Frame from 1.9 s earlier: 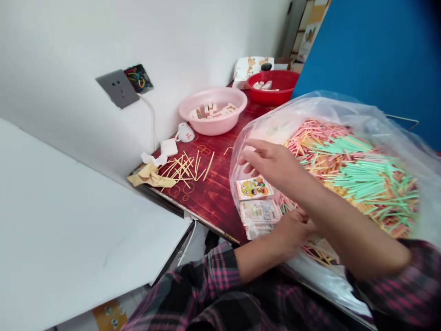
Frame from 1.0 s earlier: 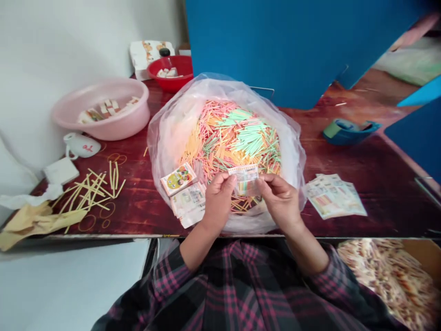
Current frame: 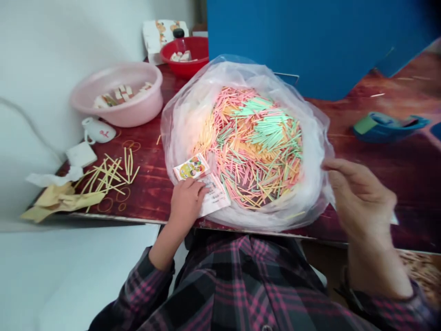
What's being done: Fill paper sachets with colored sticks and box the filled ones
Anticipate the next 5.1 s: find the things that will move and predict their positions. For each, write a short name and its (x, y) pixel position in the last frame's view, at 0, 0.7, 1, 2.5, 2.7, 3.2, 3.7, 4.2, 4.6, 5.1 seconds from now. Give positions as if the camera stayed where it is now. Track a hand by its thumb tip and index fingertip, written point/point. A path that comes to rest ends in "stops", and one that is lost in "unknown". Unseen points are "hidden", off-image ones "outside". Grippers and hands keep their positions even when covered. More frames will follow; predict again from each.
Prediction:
printed paper sachet: (213, 194) (217, 190) (240, 187) (246, 180) (246, 179) (241, 171) (249, 179) (248, 182) (247, 180) (246, 179)
bunch of green sticks: hidden hidden hidden (264, 128) (267, 125) (272, 150) (294, 149) (285, 159) (276, 164) (279, 138)
left hand: (206, 187)/(205, 187) (217, 190)/(218, 188) (238, 185)/(233, 169) (244, 173)/(241, 176) (244, 172)/(239, 174) (240, 166)/(233, 168) (247, 174)/(239, 174) (250, 173)/(242, 175) (246, 173)/(240, 174) (244, 173)/(239, 175)

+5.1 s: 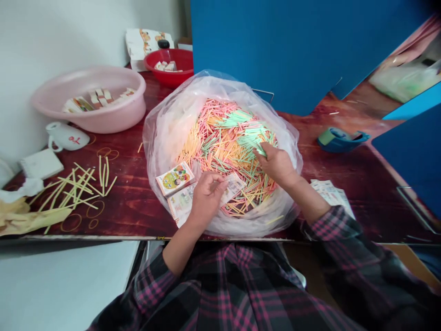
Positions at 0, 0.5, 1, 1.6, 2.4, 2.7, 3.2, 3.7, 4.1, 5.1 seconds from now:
printed paper sachet: (231, 188) (228, 186) (226, 185) (238, 186) (236, 191) (233, 189) (239, 193) (240, 194) (238, 193) (240, 188)
bunch of green sticks: (260, 149) (251, 140) (257, 136) (251, 160) (243, 197) (274, 177) (277, 169) (257, 179) (241, 191) (242, 187)
left hand: (229, 182)/(224, 184) (227, 178)/(220, 182) (225, 177)/(218, 181) (236, 182)/(233, 184) (234, 187)/(233, 192) (230, 183)/(225, 186) (239, 185)/(232, 190) (240, 185)/(232, 190) (240, 184)/(232, 187) (239, 178)/(231, 181)
right hand: (257, 152)/(257, 152) (260, 146)/(253, 145) (252, 140)/(253, 145) (230, 194)/(232, 200) (230, 197)/(230, 197) (255, 176)/(246, 180) (289, 151)/(265, 163) (268, 160)/(247, 170) (245, 166)/(240, 157) (258, 158)/(255, 157)

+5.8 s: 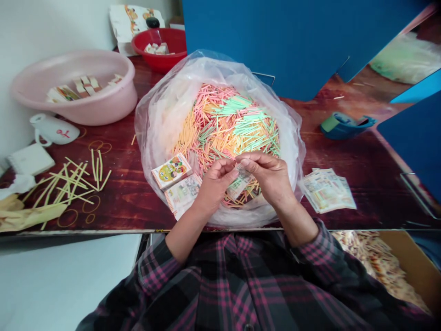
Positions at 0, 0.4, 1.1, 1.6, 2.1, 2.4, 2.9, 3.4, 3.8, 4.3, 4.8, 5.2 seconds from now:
printed paper sachet: (238, 184) (212, 159) (218, 168) (233, 175) (234, 177) (233, 180) (237, 181) (236, 176) (243, 174) (319, 191) (317, 194) (317, 194)
printed paper sachet: (183, 193) (183, 193) (183, 193) (183, 193) (183, 193) (183, 193) (183, 193) (183, 193) (183, 193) (183, 193) (198, 195) (210, 184)
bunch of green sticks: (237, 187) (212, 164) (216, 171) (228, 178) (232, 182) (232, 184) (235, 186) (235, 182) (242, 182) (319, 196) stops
few green sticks: hidden hidden (233, 147) (264, 145) (239, 164) (246, 157) hidden hidden hidden hidden hidden hidden
left hand: (242, 171)/(235, 167) (210, 154)/(201, 154) (214, 159)/(209, 161) (230, 164)/(225, 168) (234, 165)/(230, 168) (233, 165)/(229, 170) (237, 167)/(232, 170) (235, 165)/(231, 168) (250, 180)/(242, 173) (199, 187)/(201, 185) (191, 188)/(192, 193) (217, 189)/(217, 185)
right hand: (242, 159)/(241, 158) (231, 154)/(230, 159) (234, 154)/(236, 161) (255, 148)/(249, 151) (241, 161)/(240, 158) (237, 164)/(238, 146) (251, 158)/(244, 156) (240, 171)/(239, 162) (246, 172)/(244, 176) (324, 182)/(326, 169) (239, 187)/(230, 184) (215, 179)/(224, 196)

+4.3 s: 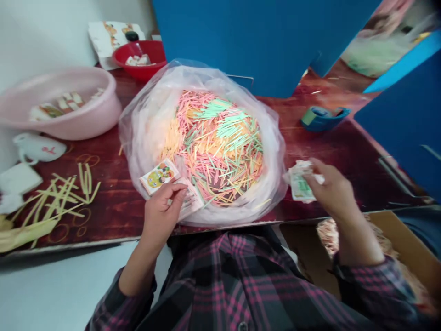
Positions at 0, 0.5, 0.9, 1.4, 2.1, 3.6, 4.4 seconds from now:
printed paper sachet: (190, 196) (189, 198) (197, 185) (221, 182) (222, 177) (222, 172) (221, 177)
bunch of green sticks: hidden hidden hidden hidden (232, 133) hidden (239, 154)
left hand: (185, 190)/(187, 189) (180, 193)/(182, 197) (201, 191)/(201, 187) (216, 179)/(215, 170) (215, 175)/(216, 177) (215, 170)/(217, 174) (217, 173)/(214, 173)
right hand: (305, 174)/(306, 161) (222, 186)/(214, 184) (196, 181)/(209, 196) (224, 173)/(229, 184) (239, 142)/(226, 134) (219, 170)/(220, 177) (243, 146)/(237, 148)

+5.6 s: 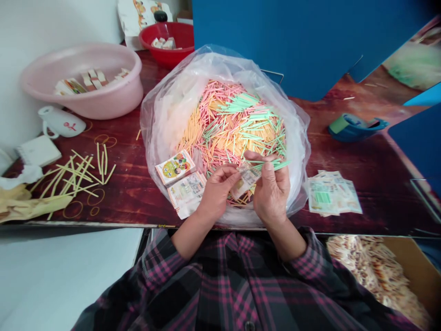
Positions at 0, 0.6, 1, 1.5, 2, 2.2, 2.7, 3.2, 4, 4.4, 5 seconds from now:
printed paper sachet: (243, 181) (242, 182) (244, 184) (245, 179) (244, 178) (244, 179) (236, 178) (233, 170) (244, 176) (247, 181) (243, 179)
bunch of green sticks: (269, 165) (285, 154) (269, 163) (264, 167) (265, 168) (265, 169) (235, 181) (230, 175) (241, 180) (245, 186) (240, 183)
left hand: (243, 172)/(236, 175) (240, 173)/(236, 175) (242, 173)/(239, 176) (239, 171)/(238, 177) (240, 172)/(235, 177) (238, 173)/(236, 177) (232, 170)/(230, 173) (231, 165)/(225, 168) (236, 171)/(235, 174) (244, 178)/(243, 180) (243, 171)/(236, 175)
right hand: (267, 165)/(262, 163) (287, 141)/(277, 148) (266, 160)/(257, 162) (264, 163)/(256, 165) (272, 163)/(262, 166) (268, 163)/(258, 166) (250, 165)/(238, 151) (240, 191)/(238, 193) (263, 171)/(255, 173) (267, 178)/(253, 179) (253, 174)/(248, 159)

